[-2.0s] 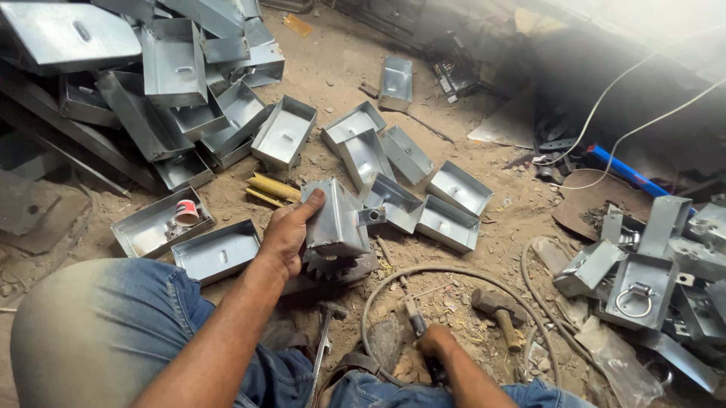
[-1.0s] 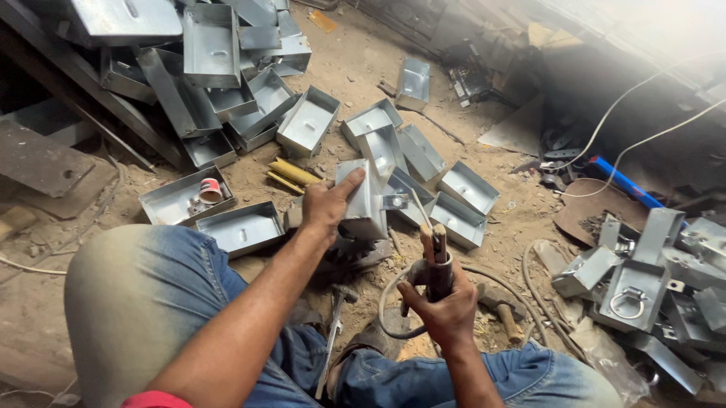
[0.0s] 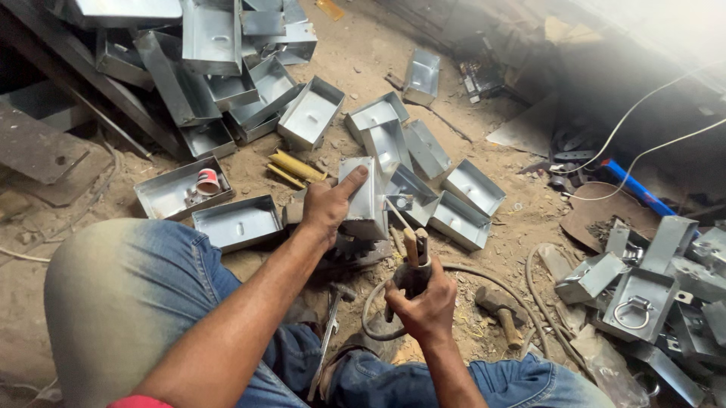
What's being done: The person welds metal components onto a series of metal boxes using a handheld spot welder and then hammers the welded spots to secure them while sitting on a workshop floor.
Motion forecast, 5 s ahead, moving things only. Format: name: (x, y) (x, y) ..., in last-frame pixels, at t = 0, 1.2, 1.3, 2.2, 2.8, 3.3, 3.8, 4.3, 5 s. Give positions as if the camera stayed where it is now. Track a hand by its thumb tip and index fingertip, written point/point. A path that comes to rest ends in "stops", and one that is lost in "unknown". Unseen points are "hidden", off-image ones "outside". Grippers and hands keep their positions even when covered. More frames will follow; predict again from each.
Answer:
welding electrode holder with cable: (415, 267) (420, 267) (418, 266) (413, 268) (413, 267) (424, 272) (416, 267) (411, 267) (439, 270)
left hand: (362, 172)/(361, 191) (357, 169)/(360, 182) (356, 169)/(360, 185) (355, 170)/(357, 177) (354, 170)/(351, 189) (355, 170)/(359, 184) (357, 171)/(359, 190) (352, 170)/(355, 182) (360, 174)/(350, 200)
right hand: (389, 281)/(404, 270) (392, 281)/(411, 272) (390, 281)/(408, 273) (387, 280)/(405, 267) (387, 282)/(407, 270) (395, 283)/(415, 269) (389, 281)/(406, 269) (385, 284)/(402, 272) (406, 279)/(425, 270)

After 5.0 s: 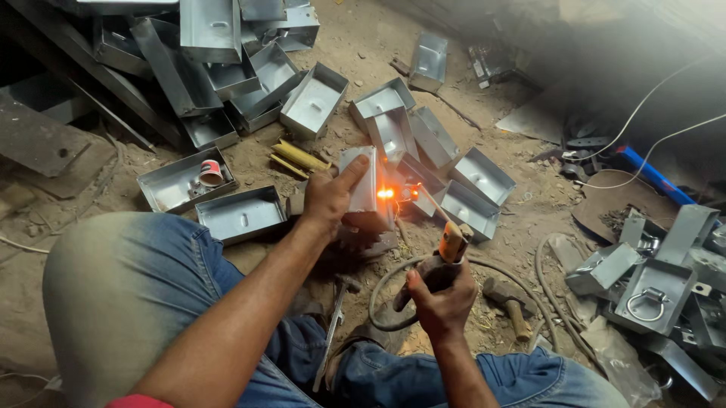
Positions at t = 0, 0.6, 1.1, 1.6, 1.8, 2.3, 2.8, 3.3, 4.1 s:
galvanized metal box with bracket: (365, 189) (358, 189) (336, 192) (331, 200) stops
welding electrode holder with cable: (445, 262) (449, 264) (451, 265) (391, 246) (379, 242) (362, 241) (367, 241) (368, 245) (372, 246)
left hand: (364, 164)/(353, 190) (341, 152)/(356, 165) (291, 158)/(301, 178) (285, 177)/(314, 189) (287, 182)/(313, 192) (288, 185)/(313, 198) stops
right hand: (410, 272)/(430, 262) (417, 272)/(437, 263) (418, 275)/(437, 267) (359, 255)/(372, 252) (347, 252)/(362, 249) (343, 256)/(358, 251) (337, 257)/(353, 252) (340, 260)/(354, 251) (346, 259)/(361, 250)

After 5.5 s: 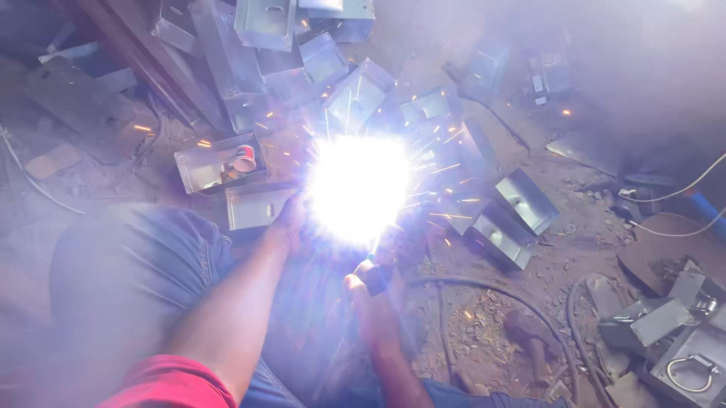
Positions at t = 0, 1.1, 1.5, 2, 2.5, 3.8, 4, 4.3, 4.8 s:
galvanized metal box with bracket: (353, 213) (372, 226) (374, 223) (371, 221) (370, 222) (378, 234) (386, 219) (388, 225) (389, 226)
welding electrode holder with cable: (378, 270) (408, 279) (407, 276) (404, 274) (401, 276) (470, 299) (435, 304) (414, 305) (411, 304)
left hand: (305, 189)/(328, 203) (327, 196)/(347, 210) (323, 197)/(338, 211) (324, 194)/(342, 200) (324, 198)/(334, 211) (326, 193)/(345, 209) (353, 199)/(353, 226) (357, 205)/(354, 224) (357, 211)/(360, 230)
right hand: (350, 279)/(359, 277) (376, 283)/(393, 286) (375, 281)/(388, 283) (372, 279)/(386, 278) (370, 279)/(386, 273) (434, 294)/(448, 303) (399, 308)/(418, 311) (380, 311)/(398, 312) (379, 308)/(395, 311)

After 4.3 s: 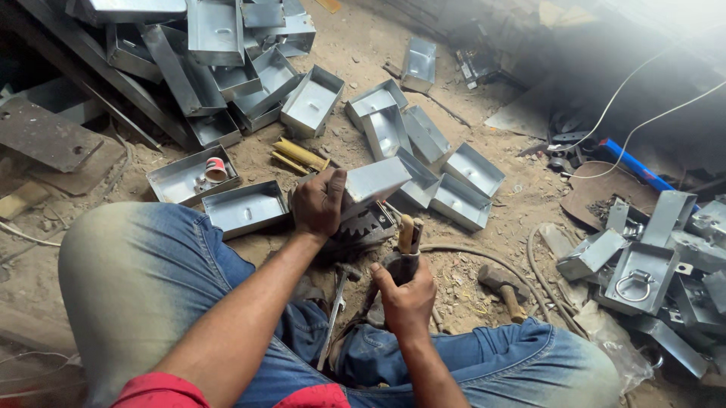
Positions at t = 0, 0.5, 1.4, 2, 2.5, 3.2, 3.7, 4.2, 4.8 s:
welding electrode holder with cable: (406, 256) (403, 256) (408, 258) (404, 258) (404, 257) (431, 259) (411, 259) (407, 258) (450, 251)
left hand: (341, 169)/(339, 190) (342, 175)/(346, 195) (349, 171)/(346, 190) (349, 173)/(347, 190) (351, 178)/(349, 180) (353, 171)/(350, 198) (353, 169)/(352, 198) (351, 175)/(355, 190) (349, 164)/(350, 192)
right hand: (375, 266)/(392, 265) (373, 264)/(389, 265) (378, 264)/(395, 264) (379, 270)/(397, 245) (379, 266)/(396, 252) (401, 259)/(414, 262) (381, 265)/(397, 266) (378, 263)/(397, 259) (419, 249)/(432, 253)

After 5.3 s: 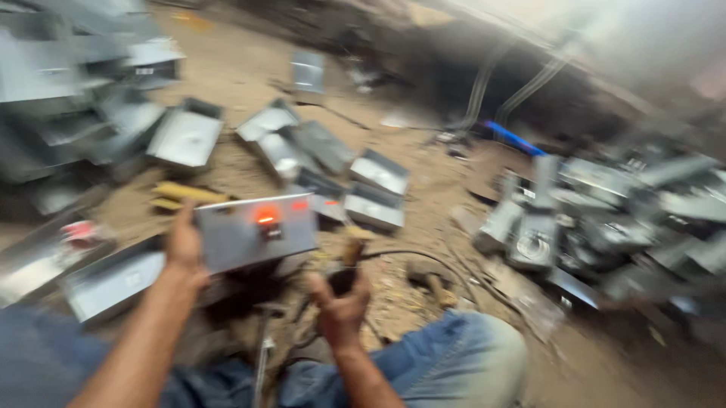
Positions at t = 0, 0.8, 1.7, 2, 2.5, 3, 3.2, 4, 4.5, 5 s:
galvanized metal box with bracket: (256, 232) (230, 232) (244, 238) stops
welding electrode holder with cable: (345, 273) (323, 268) (296, 285) (292, 282) (293, 280) (276, 279) (279, 278) (287, 293) (286, 281) (291, 281)
left hand: (188, 198)/(222, 203) (194, 212)/(209, 214) (292, 328)/(279, 328) (288, 331)/(277, 334) (288, 328)/(279, 326) (252, 330)/(247, 312) (251, 330)/(251, 307) (283, 334)/(277, 324) (280, 325)/(273, 329) (283, 323)/(274, 324)
right hand: (313, 275)/(328, 283) (293, 276)/(307, 270) (268, 301)/(286, 289) (263, 299)/(280, 284) (267, 298)/(285, 285) (258, 303)/(281, 289) (260, 302)/(282, 291) (268, 307)/(291, 290) (258, 298)/(276, 283) (268, 297)/(280, 285)

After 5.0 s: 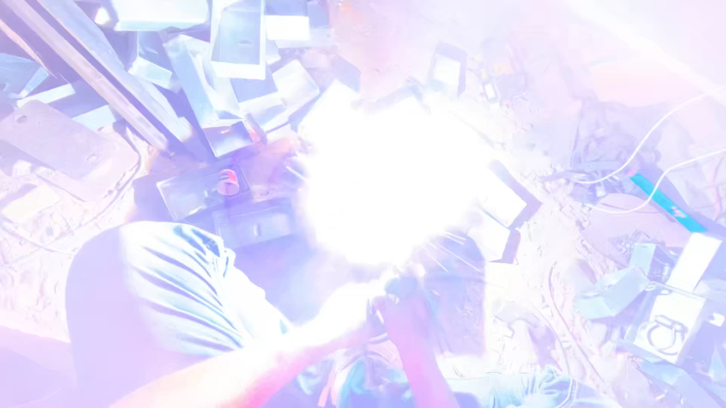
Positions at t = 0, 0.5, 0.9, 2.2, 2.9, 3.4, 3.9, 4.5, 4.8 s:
welding electrode holder with cable: (403, 280) (408, 276) (427, 281) (498, 308) (507, 311) (503, 308) (478, 301) (454, 294) (450, 290)
left hand: (383, 316)/(371, 313) (382, 316)/(380, 306) (397, 320)/(387, 312) outside unknown
right hand: (378, 287)/(391, 279) (379, 285)/(404, 272) (397, 279)/(413, 281) (475, 301)/(492, 298) (477, 301)/(497, 296) (475, 299)/(498, 298) (447, 298)/(472, 290) (421, 293)/(446, 288) (414, 290)/(439, 284)

